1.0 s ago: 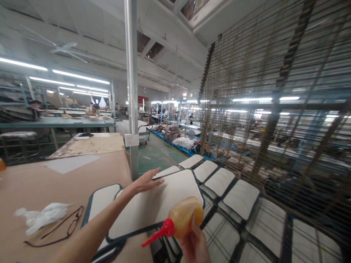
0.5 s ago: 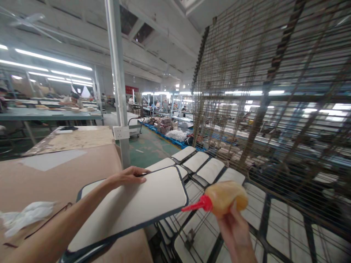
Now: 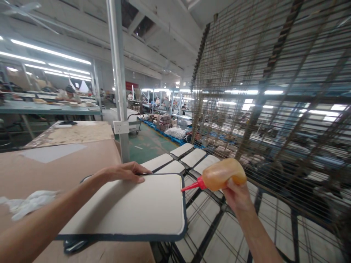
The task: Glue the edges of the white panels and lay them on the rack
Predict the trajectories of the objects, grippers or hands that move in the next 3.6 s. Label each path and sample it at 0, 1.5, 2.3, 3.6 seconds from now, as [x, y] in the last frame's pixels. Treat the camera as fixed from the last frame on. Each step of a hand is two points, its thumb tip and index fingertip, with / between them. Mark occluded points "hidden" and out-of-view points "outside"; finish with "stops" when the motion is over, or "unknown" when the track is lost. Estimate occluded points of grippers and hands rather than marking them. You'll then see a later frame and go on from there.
glue bottle with red nozzle: [220, 175] [221, 193] [218, 191] [224, 206]
white panel with dark trim: [126, 207] [111, 213] [129, 214] [149, 219]
left hand: [141, 184]/[150, 177] [130, 183]/[139, 182] [138, 184]/[146, 181] [157, 180]/[162, 177]
right hand: [227, 177]/[228, 164] [224, 196]/[231, 175] [220, 193]/[229, 183] [229, 208]/[233, 192]

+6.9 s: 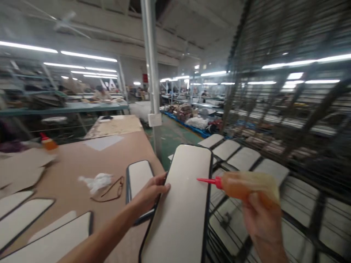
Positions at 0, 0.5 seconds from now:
white panel with dark trim: [181, 208] [266, 257]
left hand: [175, 188]/[180, 176] [257, 225]/[254, 208]

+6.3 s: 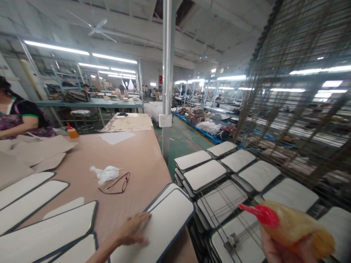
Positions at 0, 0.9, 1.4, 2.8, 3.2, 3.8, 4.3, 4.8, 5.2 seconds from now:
glue bottle with red nozzle: [293, 228] outside hidden hidden hidden hidden hidden hidden hidden
white panel with dark trim: [156, 230] [207, 248] outside outside outside outside [228, 255] [223, 246] [222, 241]
left hand: [149, 235]/[151, 210] [209, 217]/[212, 210] outside [302, 261]/[297, 262] unknown
right hand: [304, 229]/[290, 219] outside unknown

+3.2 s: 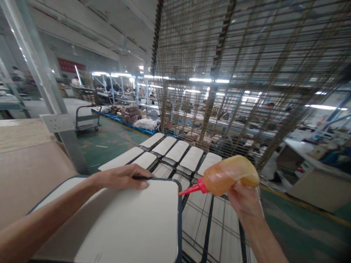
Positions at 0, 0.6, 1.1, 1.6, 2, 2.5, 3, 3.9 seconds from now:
glue bottle with red nozzle: [228, 176] [225, 182] [225, 188] [226, 188] [226, 189] [220, 184] [207, 180] [200, 181]
white panel with dark trim: [122, 220] [117, 225] [114, 222] [114, 218] [123, 214] [133, 214] [128, 214] [128, 218]
right hand: [234, 179]/[234, 167] [231, 185]/[230, 170] [231, 192]/[229, 168] [230, 192]/[232, 174] [229, 193]/[240, 178] [225, 183]/[230, 174] [212, 178]/[213, 174] [204, 180]/[206, 175]

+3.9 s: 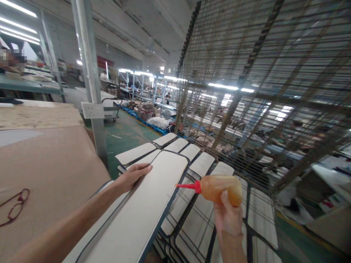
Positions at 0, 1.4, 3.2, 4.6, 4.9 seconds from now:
glue bottle with red nozzle: [218, 189] [211, 196] [214, 203] [182, 194] [189, 188]
white panel with dark trim: [144, 208] [150, 192] [149, 174] [160, 171] [163, 172]
left hand: [155, 168]/[156, 169] [160, 155]/[157, 158] [142, 152]/[141, 154] [144, 179]/[145, 176] [148, 215]/[153, 205]
right hand: [223, 188]/[225, 184] [218, 197]/[217, 189] [219, 205]/[224, 195] [192, 194]/[186, 188] [198, 188]/[194, 183]

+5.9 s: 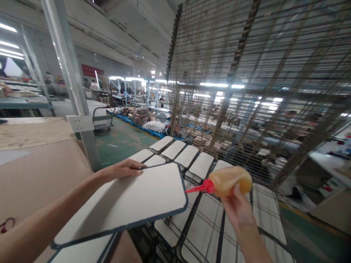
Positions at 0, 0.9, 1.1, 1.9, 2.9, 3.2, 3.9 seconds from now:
glue bottle with red nozzle: [228, 182] [230, 177] [232, 177] [231, 187] [233, 194] [234, 194] [228, 189]
white panel with dark trim: [129, 201] [128, 214] [129, 215] [126, 211] [122, 207] [127, 207] [145, 203]
left hand: [144, 174]/[150, 174] [145, 184]/[152, 181] [144, 184]/[152, 178] [143, 178]/[152, 181] [138, 177]/[145, 175] [140, 177]/[147, 173] [149, 175]/[152, 172]
right hand: [235, 181]/[233, 173] [238, 179]/[236, 168] [239, 178]/[238, 166] [241, 192]/[237, 177] [239, 196]/[242, 179] [238, 196]/[241, 187] [232, 189]/[236, 184]

